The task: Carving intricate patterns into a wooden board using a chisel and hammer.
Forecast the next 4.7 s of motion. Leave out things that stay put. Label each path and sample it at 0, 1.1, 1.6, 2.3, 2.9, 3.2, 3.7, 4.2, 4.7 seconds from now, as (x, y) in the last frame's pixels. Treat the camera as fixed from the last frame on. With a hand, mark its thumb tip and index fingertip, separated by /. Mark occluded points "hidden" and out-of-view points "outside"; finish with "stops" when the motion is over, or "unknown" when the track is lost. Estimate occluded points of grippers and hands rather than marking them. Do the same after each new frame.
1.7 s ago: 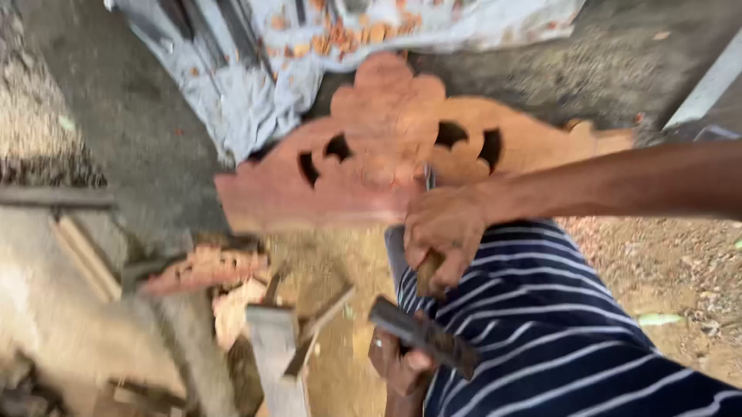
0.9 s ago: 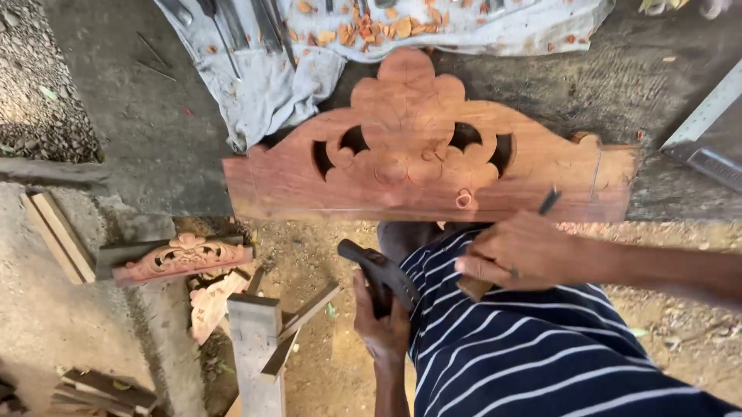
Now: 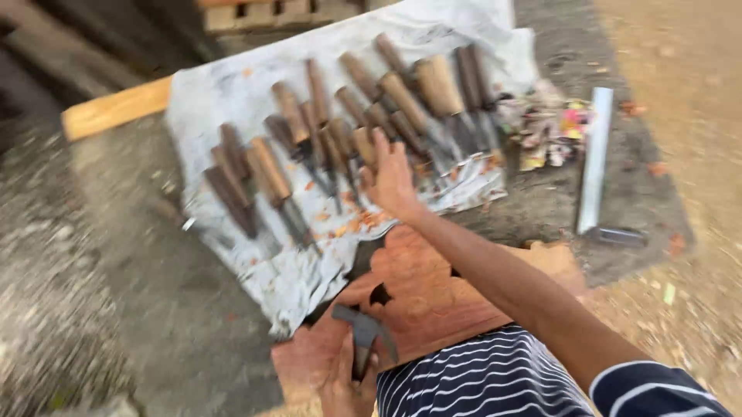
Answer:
claw hammer: (362, 347) hidden hidden (311, 308) stops
metal try square: (595, 174) (677, 13) (547, 27) (567, 31) outside hidden hidden hidden hidden
crumpled floral rag: (545, 127) (545, 127) (545, 127) (545, 127) (545, 127) (545, 127) (545, 127) (525, 209) (325, 251)
pale grey-blue cloth: (342, 151) (342, 151) (342, 151) (342, 151) (361, 127) (371, 125) (327, 156) stops
right hand: (361, 170)/(374, 130) outside/(734, 63) (574, 35)/(568, 46) (597, 48)/(594, 49) (549, 31)/(542, 30) (495, 79)/(497, 73) (478, 165)/(482, 116) (513, 184)/(496, 192) (357, 348)/(333, 299)

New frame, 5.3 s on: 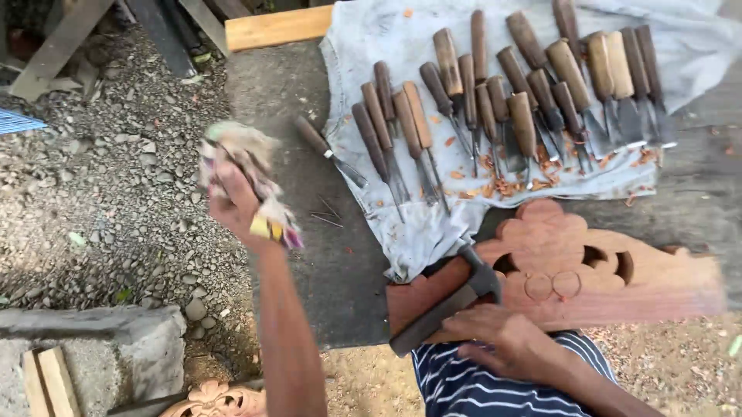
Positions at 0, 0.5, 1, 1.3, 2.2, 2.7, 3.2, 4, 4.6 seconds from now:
claw hammer: (450, 305) (450, 305) (487, 325) (461, 336) (443, 318) (431, 300) (415, 362) outside outside
wooden-handled carving chisel: (525, 133) (525, 133) (525, 133) (525, 133) (525, 133) (587, 114) (535, 370) (516, 323) (516, 317)
crumpled floral rag: (249, 183) (273, 164) (273, 164) (273, 164) (273, 164) (273, 164) (273, 164) hidden hidden
left hand: (241, 167)/(254, 157) (322, 210)/(320, 213) (459, 326)/(441, 302) (438, 326)/(414, 315) (429, 332)/(406, 319) (430, 308)/(406, 297) (424, 362)/(407, 351) outside outside
right hand: (466, 354)/(452, 322) (622, 355)/(618, 339) (551, 356)/(547, 310) (557, 388)/(529, 347) (606, 139)/(616, 131) (573, 123)/(564, 96) (558, 409)/(516, 397) (520, 352)/(533, 335) (528, 344)/(534, 328)

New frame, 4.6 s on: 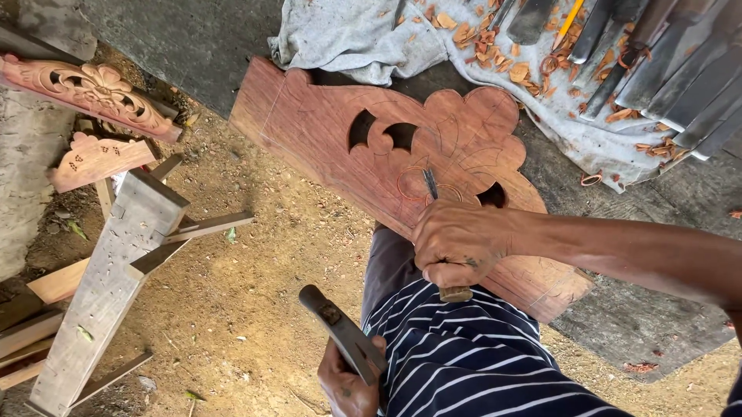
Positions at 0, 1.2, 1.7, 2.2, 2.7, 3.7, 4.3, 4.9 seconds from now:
claw hammer: (345, 343) (383, 366) (364, 294) (354, 261) (275, 269) (232, 217) (346, 166) (213, 105)
wooden-handled carving chisel: (445, 241) (425, 210) (408, 214) (396, 195) (387, 166) (386, 152) (391, 122) (396, 99)
left hand: (379, 338)/(365, 343) (409, 291)/(395, 304) (390, 288)/(380, 297) (366, 274)/(365, 280) (343, 252)/(322, 237) (267, 219)/(221, 180) (319, 189)/(288, 141) (279, 125)/(244, 72)
right hand: (438, 275)/(457, 264) (407, 246)/(404, 237) (389, 228)/(390, 226) (375, 202)/(377, 205) (366, 159)/(366, 171) (368, 188)/(370, 177) (366, 148)/(383, 135) (362, 119)/(375, 105)

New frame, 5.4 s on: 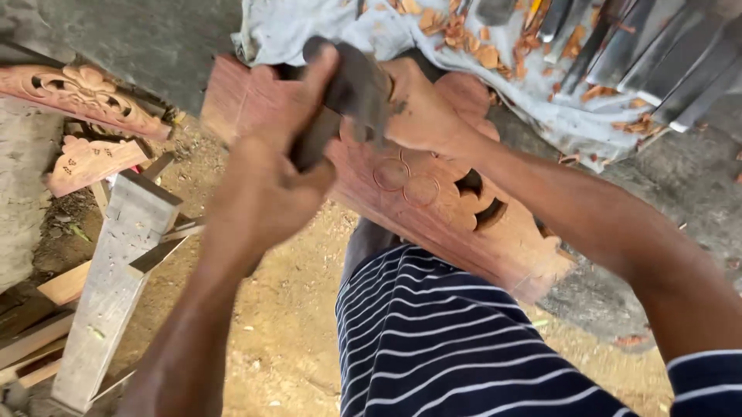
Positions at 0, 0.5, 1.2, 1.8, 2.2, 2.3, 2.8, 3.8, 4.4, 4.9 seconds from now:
claw hammer: (325, 122) (208, 83) (273, 57) outside (485, 49) (490, 96) (565, 16) (628, 55) (202, 59) (210, 29)
wooden-handled carving chisel: (392, 93) (377, 61) (395, 65) (437, 52) (476, 78) (480, 106) (494, 111) (523, 122) (372, 129) (380, 115)
left hand: (308, 149)/(314, 63) (326, 127)/(306, 28) (322, 90)/outside (381, 57)/(374, 10) (484, 60)/outside (499, 100)/outside (510, 84)/outside (560, 79)/outside (234, 73)/(229, 39) (248, 45)/(238, 16)
right hand: (349, 112)/(351, 103) (338, 74)/(364, 82) (355, 71)/(373, 83) (406, 41)/(416, 66) (448, 53)/(460, 55) (445, 61)/(466, 62) (456, 84)/(471, 79) (575, 87)/(583, 92) (300, 142)/(303, 92) (339, 154)/(344, 124)

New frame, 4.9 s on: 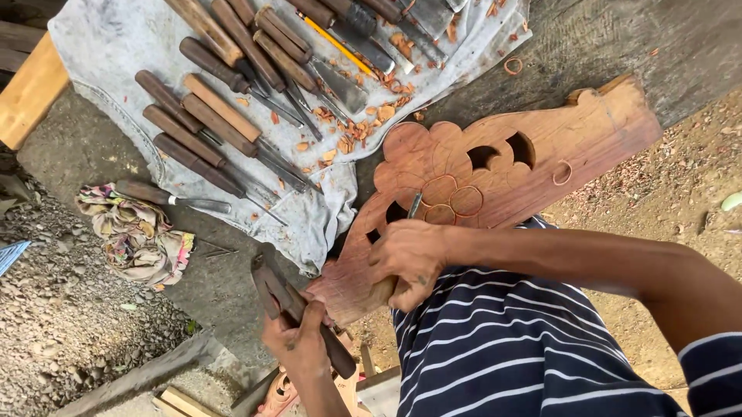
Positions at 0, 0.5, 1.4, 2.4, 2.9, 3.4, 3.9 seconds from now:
claw hammer: (299, 313) (324, 350) (330, 338) (320, 318) (330, 285) (298, 311) (321, 298)
wooden-handled carving chisel: (397, 255) (395, 250) (388, 243) (376, 229) (380, 222) (373, 240) (373, 231)
left hand: (316, 300)/(302, 294) (354, 332)/(313, 325) (357, 320)/(343, 321) (352, 299)/(332, 292) (353, 288)/(312, 261) (319, 299)/(290, 306) (349, 291)/(324, 277)
right hand: (400, 299)/(387, 279) (401, 290)/(392, 274) (382, 277)/(371, 262) (365, 262)/(350, 251) (360, 245)/(350, 227) (361, 275)/(353, 259) (360, 253)/(350, 234)

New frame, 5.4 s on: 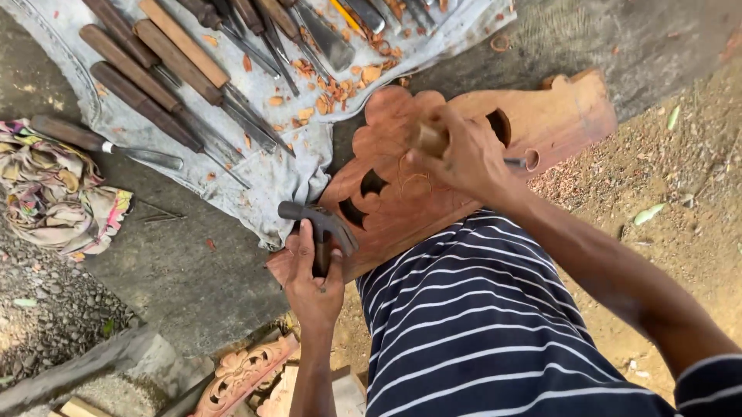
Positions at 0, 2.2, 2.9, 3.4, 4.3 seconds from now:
claw hammer: (319, 241) (328, 250) (319, 216) (317, 189) (318, 167)
wooden-handled carving chisel: (458, 148) hidden (405, 165) (412, 159) (429, 134)
left hand: (335, 252)/(304, 223) (344, 253)/(309, 218) (343, 213)/(288, 174) (351, 195)/(281, 144) (347, 185)/(342, 171)
right hand: (410, 167)/(431, 127) (672, 47)/(633, 55) (382, 194)/(374, 160) (387, 180)/(383, 145) (400, 144)/(414, 110)

